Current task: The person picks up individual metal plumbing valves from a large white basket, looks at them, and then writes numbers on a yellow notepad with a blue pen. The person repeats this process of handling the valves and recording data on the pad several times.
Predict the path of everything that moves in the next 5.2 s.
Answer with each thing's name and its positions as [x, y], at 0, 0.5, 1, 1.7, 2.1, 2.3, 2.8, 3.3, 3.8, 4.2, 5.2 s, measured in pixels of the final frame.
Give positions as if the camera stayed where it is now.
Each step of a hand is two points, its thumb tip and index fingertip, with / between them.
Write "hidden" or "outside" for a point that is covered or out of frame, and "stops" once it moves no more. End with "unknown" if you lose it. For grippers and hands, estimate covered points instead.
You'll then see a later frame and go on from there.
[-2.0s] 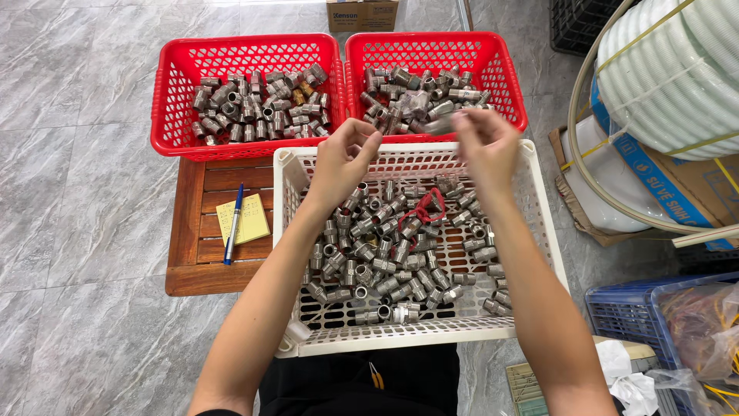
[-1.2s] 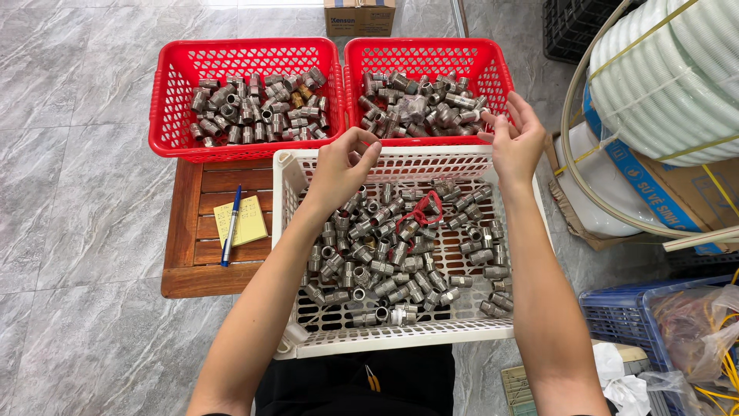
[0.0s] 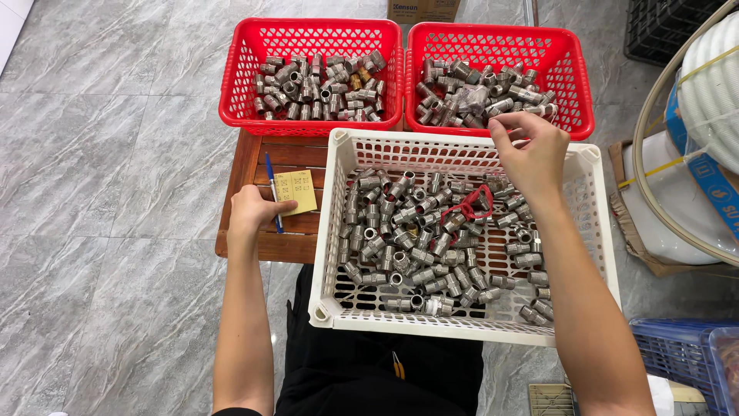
yellow notepad: [294, 193] [290, 98] [461, 159] [432, 113] [445, 131] [446, 133] [445, 135] [444, 137] [445, 136] [442, 143] [437, 149]
blue and silver pen: [274, 192] [272, 88] [473, 145] [525, 163] [518, 172] [507, 189] [489, 199] [484, 202] [485, 202] [500, 194] [493, 194]
left hand: [297, 211]/[276, 204] [303, 119]/[296, 116] [460, 175]/[461, 165] [427, 112]/[432, 119] [444, 125]/[444, 134] [444, 127]/[445, 135] [447, 131]/[447, 135] [446, 133]/[447, 137] [449, 132]/[448, 137] [449, 146]/[445, 138] [451, 158]/[445, 140]
right hand: [496, 124]/[495, 119] [478, 125]/[476, 119] [475, 141]/[461, 133] [485, 131]/[482, 112] [454, 153]/[460, 139] [451, 164]/[462, 159] [445, 173]/[454, 173] [443, 173]/[451, 176] [444, 173]/[452, 175] [457, 161]/[466, 161] [459, 158]/[468, 161]

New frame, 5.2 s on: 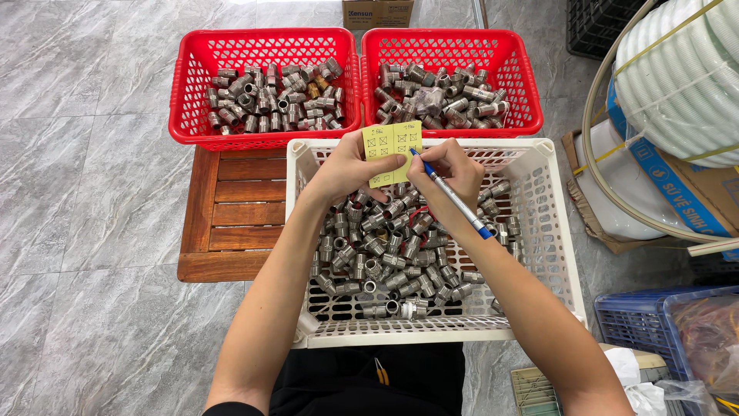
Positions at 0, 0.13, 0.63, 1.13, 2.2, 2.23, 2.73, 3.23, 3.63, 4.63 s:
yellow notepad: [393, 153] [392, 153] [392, 153] [391, 151] [336, 148] [335, 153] [251, 224] [266, 223] stops
blue and silver pen: [450, 193] [449, 193] [447, 193] [451, 196] [332, 141] [331, 145] [244, 220] [264, 216] stops
left hand: [408, 161]/[402, 142] [408, 161]/[402, 142] [408, 160]/[402, 141] [407, 160]/[401, 141] [353, 146]/[339, 136] [353, 150]/[338, 139] [258, 207]/[236, 220] [274, 220]/[239, 212] [356, 199]/[362, 184] [351, 199]/[347, 189]
right hand: [417, 159]/[426, 162] [417, 159]/[424, 163] [416, 158]/[424, 162] [422, 159]/[431, 163] [428, 141]/[421, 128] [426, 141]/[418, 130] [403, 180]/[405, 184] [397, 201]/[399, 197] [382, 215]/[377, 199] [380, 216]/[381, 207]

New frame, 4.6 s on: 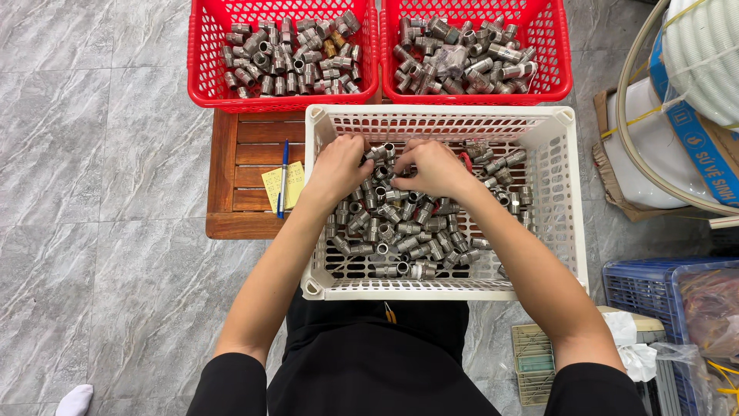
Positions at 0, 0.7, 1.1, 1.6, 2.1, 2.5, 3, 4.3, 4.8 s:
silver metal valve: hidden hidden [394, 163] [393, 138] [391, 138] [392, 141] [388, 134] [389, 140] [338, 87]
left hand: [366, 165]/[363, 154] [387, 176]/[388, 157] [380, 170]/[383, 157] [393, 150]/[398, 129] [389, 140]/[389, 138] [382, 136]/[388, 123] [389, 141]/[391, 120] [393, 143]/[390, 126] [345, 94]/[334, 79]
right hand: [395, 184]/[396, 174] [408, 158]/[400, 152] [390, 179]/[394, 161] [396, 148]/[397, 127] [391, 152]/[389, 126] [388, 154]/[384, 121] [392, 147]/[395, 124] [401, 140]/[389, 121] [413, 130]/[408, 116]

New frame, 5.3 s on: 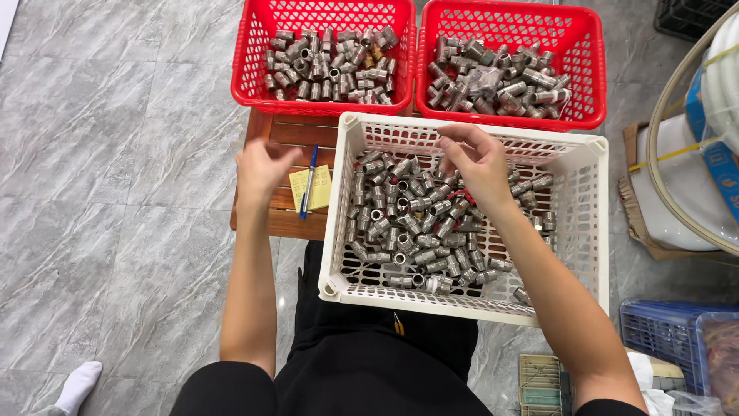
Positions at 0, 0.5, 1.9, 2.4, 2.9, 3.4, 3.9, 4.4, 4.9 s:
yellow notepad: [311, 188] [311, 188] [314, 187] [267, 149] [419, 139] [413, 151] stops
blue and silver pen: [308, 181] [290, 182] [457, 170] [495, 154] [486, 184] [467, 197] stops
left hand: [300, 150]/[280, 151] [296, 199]/[285, 188] [314, 206]/[294, 171] [269, 158]/[252, 144] [416, 140]/[416, 126] [408, 148]/[412, 135] stops
right hand: [444, 143]/[440, 133] [441, 149]/[435, 141] [432, 153]/[429, 142] [456, 140]/[451, 113] [431, 164]/[440, 156] [421, 175]/[431, 178] [417, 180]/[426, 184] stops

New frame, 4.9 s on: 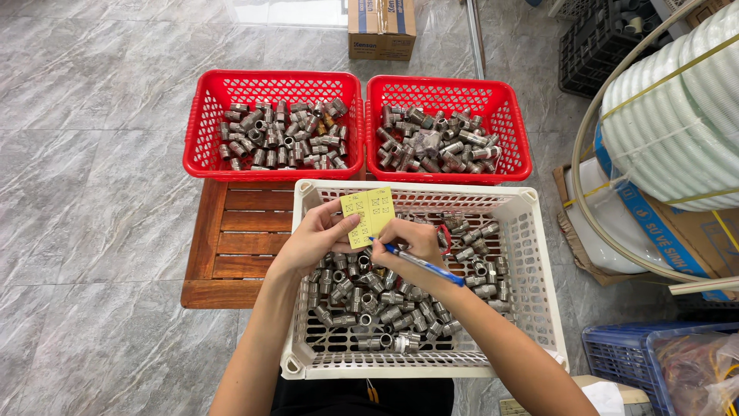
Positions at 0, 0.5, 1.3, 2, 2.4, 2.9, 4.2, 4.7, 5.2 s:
yellow notepad: [368, 216] [370, 222] [344, 210] [266, 240] [269, 240] hidden [269, 245] stops
blue and silver pen: [417, 261] [390, 228] [338, 217] [270, 242] [270, 240] hidden [271, 244] stops
red ribbon scrap: hidden hidden hidden hidden hidden hidden [441, 289] [426, 286] [424, 282]
left hand: [361, 216]/[367, 203] [367, 220]/[371, 205] [345, 227]/[334, 199] [273, 250]/[256, 228] [270, 249]/[244, 229] [342, 229]/[335, 210] [346, 260]/[351, 258] stops
right hand: [376, 242]/[384, 245] [391, 215]/[395, 183] [398, 209]/[399, 180] [403, 210]/[398, 205] [399, 223]/[393, 217] [409, 214]/[406, 209] [413, 262]/[406, 253] [429, 274]/[438, 256] [414, 268]/[436, 266]

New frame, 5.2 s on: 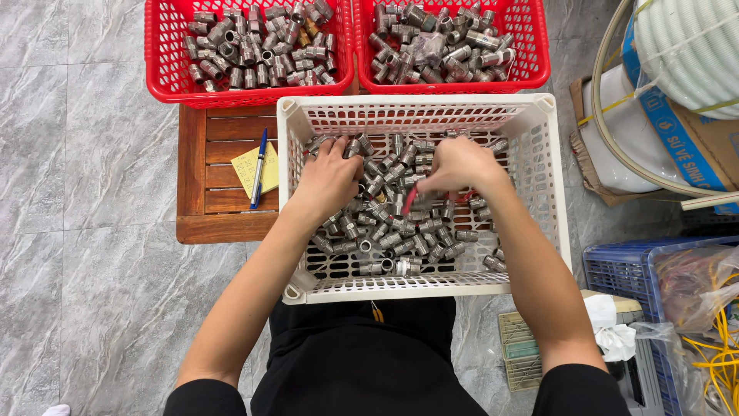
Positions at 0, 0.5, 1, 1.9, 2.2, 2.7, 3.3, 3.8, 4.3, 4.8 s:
silver T-shaped metal valve: hidden [393, 148] [376, 132] [379, 133] [376, 127] [375, 129] [374, 135] [377, 127] [427, 77] [433, 82]
red ribbon scrap: [425, 194] [446, 189] stops
left hand: [349, 184]/[351, 181] [391, 164]/[388, 127] [374, 139]/[367, 137] [365, 135]/[375, 134] [372, 135]/[362, 127] [368, 130]/[358, 124] [370, 146]/[362, 125] [359, 132]/[361, 123] [352, 127]/[354, 125] [358, 138]/[360, 135]
right hand: [416, 190]/[439, 187] [408, 162]/[395, 138] [378, 141]/[364, 118] [380, 145]/[364, 138] [381, 134]/[376, 107] [379, 144]/[386, 117] [372, 149]/[390, 131] [389, 140]/[388, 115] [423, 92]/[422, 102] [440, 74]/[447, 74]

